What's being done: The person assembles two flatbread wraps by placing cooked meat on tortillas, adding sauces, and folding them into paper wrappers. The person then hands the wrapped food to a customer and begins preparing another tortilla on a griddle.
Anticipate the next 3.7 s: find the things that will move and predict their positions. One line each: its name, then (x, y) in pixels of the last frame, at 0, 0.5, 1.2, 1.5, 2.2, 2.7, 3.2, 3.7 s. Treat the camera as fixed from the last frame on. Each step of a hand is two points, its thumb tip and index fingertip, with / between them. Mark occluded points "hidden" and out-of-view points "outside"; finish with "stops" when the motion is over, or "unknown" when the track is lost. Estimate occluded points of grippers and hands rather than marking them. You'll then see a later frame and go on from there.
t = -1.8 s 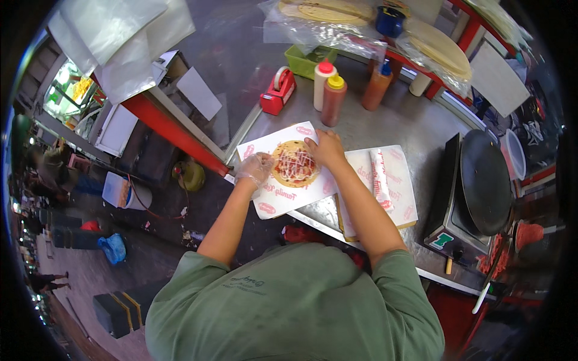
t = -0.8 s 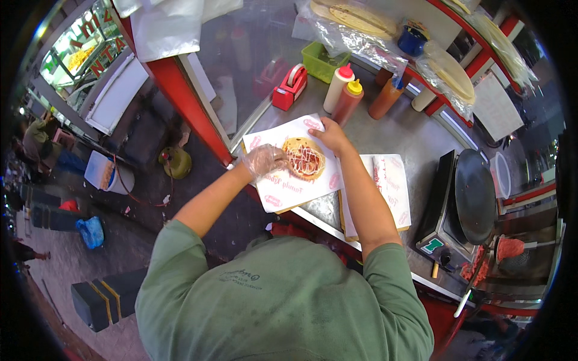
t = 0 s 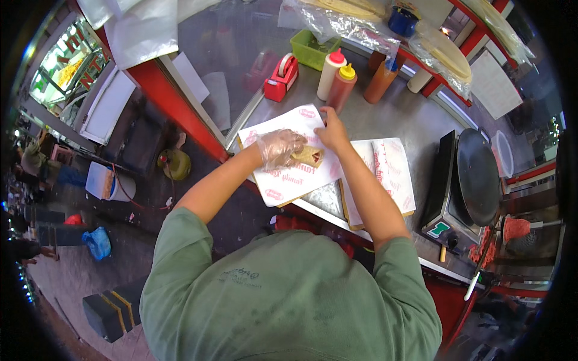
small round tortilla: (305, 155) (294, 176) hidden hidden hidden hidden hidden hidden
white printed kebab wrapper: (294, 162) (291, 152) (292, 163) (290, 155) (282, 157) (284, 169) (289, 153) (292, 143)
left hand: (295, 163)/(300, 149) (282, 187)/(295, 174) (290, 164)/(281, 165) (287, 154)/(281, 153) (258, 165)/(266, 169) (275, 180)/(276, 167) (280, 159)/(272, 155) (282, 149)/(284, 142)
right hand: (315, 126)/(321, 111) (289, 199)/(284, 193) (298, 160)/(301, 157) (298, 167)/(294, 157) (299, 164)/(295, 157) (300, 178)/(294, 165) (303, 144)/(301, 134) (300, 153)/(297, 145)

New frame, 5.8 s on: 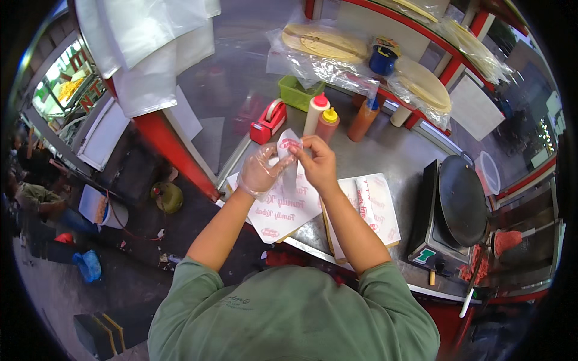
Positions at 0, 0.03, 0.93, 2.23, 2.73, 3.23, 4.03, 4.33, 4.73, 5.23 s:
white printed kebab wrapper: (289, 153) (288, 152) (271, 197) (276, 180) (280, 175) stops
paper-wrapped kebab roll: (365, 204) (365, 204) (365, 204) (293, 179) stops
small round tortilla: hidden hidden hidden hidden hidden (322, 32) (366, 214) stops
metal tongs: hidden hidden hidden hidden hidden (484, 255) (485, 235) (472, 216) (473, 204) (500, 211)
bunch of red meat strips: hidden hidden hidden hidden hidden hidden hidden hidden (458, 203) (493, 195)
left hand: (292, 165)/(287, 153) (289, 158)/(284, 148) (274, 198)/(268, 201) (280, 186)/(268, 175) (303, 29)/(290, 25) (289, 18)/(287, 18) (312, 193)/(309, 181) (309, 190)/(303, 182) (329, 203)/(316, 190) (336, 219)/(332, 192)
right hand: (291, 159)/(294, 151) (290, 151)/(293, 147) (258, 133)/(259, 135) (293, 180)/(304, 160) (358, 231)/(363, 217) (420, 271)/(423, 265) (477, 237)/(472, 239) (469, 211)/(463, 219) (468, 207)/(467, 207) (496, 222)/(494, 220)

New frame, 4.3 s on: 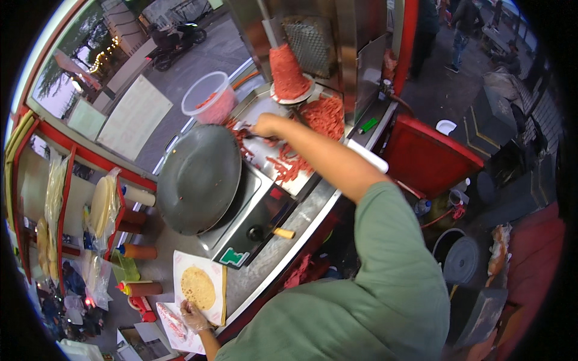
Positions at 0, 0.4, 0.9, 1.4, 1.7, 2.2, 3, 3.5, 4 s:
metal tongs: (248, 132) (235, 127) (188, 143) (206, 290) (202, 293) (263, 141) (246, 135) (191, 173) (216, 294)
bunch of red meat strips: hidden (237, 142) (174, 150) (197, 290) stops
bunch of red meat strips: hidden hidden hidden hidden hidden hidden (243, 143) (178, 179) (198, 280)
left hand: (190, 302)/(186, 301) (193, 302)/(187, 301) (210, 298)/(189, 293) (220, 296)/(194, 286) (218, 299)/(203, 292) (209, 306)/(205, 305) (193, 311)/(187, 308) (205, 310)/(194, 307) (219, 299)/(217, 291)
right hand: (248, 129)/(257, 137) (243, 129)/(246, 126) (216, 136)/(220, 131) (233, 286)/(234, 275) (231, 292)/(229, 279) (276, 154)/(282, 150) (247, 134)/(262, 140) (222, 161)/(227, 159) (247, 292)/(245, 279)

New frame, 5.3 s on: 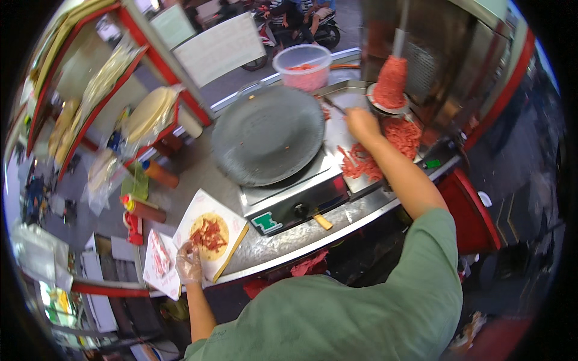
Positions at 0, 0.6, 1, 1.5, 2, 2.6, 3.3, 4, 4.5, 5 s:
metal tongs: (336, 106) (234, 239) (239, 245) (384, 137) hidden hidden hidden hidden hidden hidden
red sauce bottle with yellow cap: (146, 210) (146, 210) (146, 210) (146, 210) (155, 216) (200, 210) (177, 183) (167, 183) stops
white sauce bottle with red cap: (132, 206) (132, 206) (132, 206) (132, 206) (132, 206) (132, 206) (132, 206) (174, 235) (186, 221) (175, 222)
left hand: (197, 248)/(190, 244) (201, 241)/(198, 236) (209, 250)/(208, 247) (180, 234)/(172, 233) (167, 215)/(157, 205) (216, 279)/(222, 268) (150, 194)/(127, 195) (200, 300)/(200, 282) (200, 290)/(202, 279) (196, 293)/(197, 284)
right hand: (345, 117)/(349, 117) (247, 250)/(247, 237) (252, 258)/(254, 243) (389, 142)/(397, 130) (216, 231)/(212, 224) (195, 216)/(199, 206) (177, 194)/(180, 175) (207, 227)/(214, 208) (212, 215)/(218, 203) (196, 213)/(201, 203)

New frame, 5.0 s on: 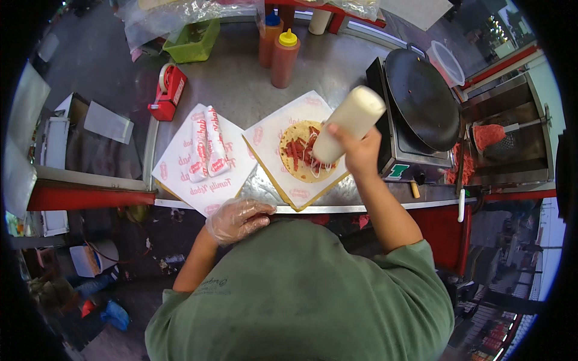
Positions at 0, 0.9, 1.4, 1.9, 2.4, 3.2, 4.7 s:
small round tortilla: (308, 152) (308, 152) (308, 152) (308, 152) (308, 152) (308, 152) (312, 141)
metal tongs: hidden hidden hidden (441, 133) (443, 124) (376, 161) hidden
white sauce bottle with red cap: (347, 126) (357, 111) (332, 189) (239, 77) (258, 77) stops
left hand: (268, 222)/(271, 210) (275, 214)/(278, 203) (289, 149)/(316, 153) (233, 60)/(204, 49) (231, 137)/(213, 125) (285, 158)/(280, 150) (289, 147)/(284, 140)
right hand: (338, 122)/(345, 114) (343, 110)/(348, 105) (315, 183)/(317, 156) (441, 147)/(443, 145) (446, 141)/(446, 136) (377, 190)/(381, 178) (308, 107)/(310, 97)

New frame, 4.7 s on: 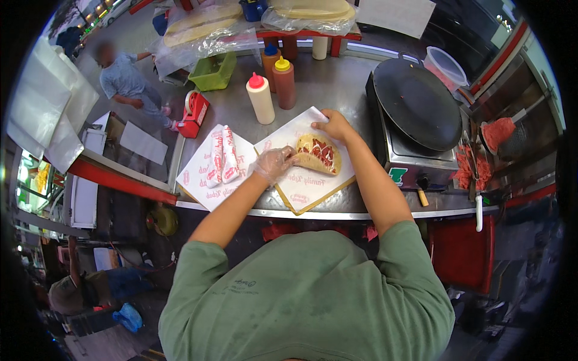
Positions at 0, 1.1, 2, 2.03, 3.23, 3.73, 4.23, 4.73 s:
small round tortilla: (315, 155) (317, 177) (316, 189) (319, 188) hidden hidden hidden hidden
white printed kebab wrapper: (306, 161) (306, 159) (305, 160) (304, 160) (306, 159) (302, 161) (297, 165) (291, 176)
left hand: (295, 162)/(291, 156) (305, 187)/(308, 174) (304, 187)/(304, 182) (306, 184)/(305, 181) (308, 159)/(301, 156) (295, 169)/(294, 160) (298, 178)/(285, 166) (269, 190)/(271, 187)
right hand: (312, 126)/(315, 117) (329, 124)/(341, 107) (321, 168)/(322, 166) (321, 166)/(323, 162) (314, 178)/(313, 165) (314, 173)/(315, 164) (313, 173)/(311, 170) (310, 189)/(306, 178)

